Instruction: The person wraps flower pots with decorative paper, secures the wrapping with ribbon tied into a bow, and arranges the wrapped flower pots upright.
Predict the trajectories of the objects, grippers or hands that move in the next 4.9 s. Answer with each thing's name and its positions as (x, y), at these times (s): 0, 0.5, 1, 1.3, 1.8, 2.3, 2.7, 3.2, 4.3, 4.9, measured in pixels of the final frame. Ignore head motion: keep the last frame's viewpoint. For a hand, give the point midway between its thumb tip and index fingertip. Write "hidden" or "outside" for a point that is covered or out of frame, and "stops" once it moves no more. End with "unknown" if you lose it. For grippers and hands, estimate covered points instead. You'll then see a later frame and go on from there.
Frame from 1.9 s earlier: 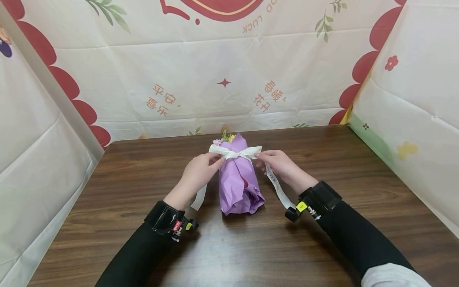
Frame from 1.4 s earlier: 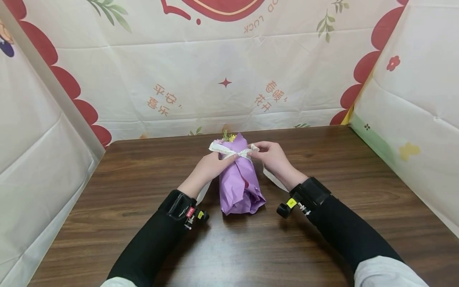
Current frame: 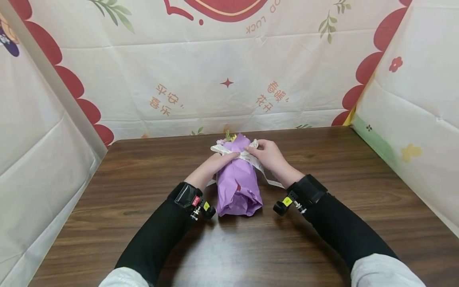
flower pot wrapped in purple paper: (237, 176) (238, 176) (236, 176) (234, 170) (232, 154) (231, 149) (227, 146) (228, 143) (235, 146) (233, 148)
white ribbon: (241, 155) (243, 156) (239, 156) (238, 152) (240, 143) (238, 143) (235, 141) (237, 143) (241, 151) (240, 152)
left hand: (247, 150) (243, 154) (246, 154) (237, 149) (245, 137) (243, 135) (235, 131) (237, 130) (245, 138) (245, 145)
right hand: (255, 151) (258, 159) (252, 156) (250, 151) (252, 138) (253, 137) (256, 129) (250, 133) (257, 143) (259, 146)

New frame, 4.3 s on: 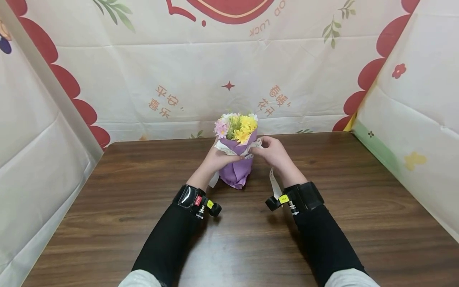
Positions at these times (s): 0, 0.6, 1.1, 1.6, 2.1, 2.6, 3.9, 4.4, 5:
left hand: (246, 142) (246, 149) (247, 149) (235, 146) (231, 157) (217, 157) (218, 150) (219, 148) (223, 173)
right hand: (259, 148) (261, 150) (262, 151) (261, 150) (262, 153) (262, 155) (265, 152) (264, 152) (265, 161)

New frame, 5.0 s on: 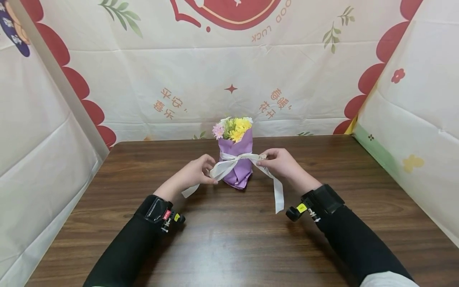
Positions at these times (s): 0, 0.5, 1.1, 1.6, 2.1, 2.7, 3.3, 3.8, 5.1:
left hand: (224, 173) (228, 189) (239, 176) (225, 173) (220, 160) (217, 153) (212, 148) (229, 166) (228, 162)
right hand: (265, 162) (263, 175) (261, 174) (265, 166) (267, 156) (267, 153) (273, 146) (264, 156) (256, 162)

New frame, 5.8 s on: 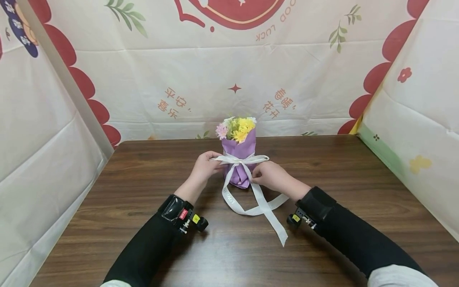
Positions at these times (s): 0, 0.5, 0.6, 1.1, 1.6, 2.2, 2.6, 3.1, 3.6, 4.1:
left hand: (231, 159) (234, 160) (235, 160) (242, 161) (241, 157) (239, 153) stops
right hand: (258, 182) (258, 162) (258, 159) (253, 160) stops

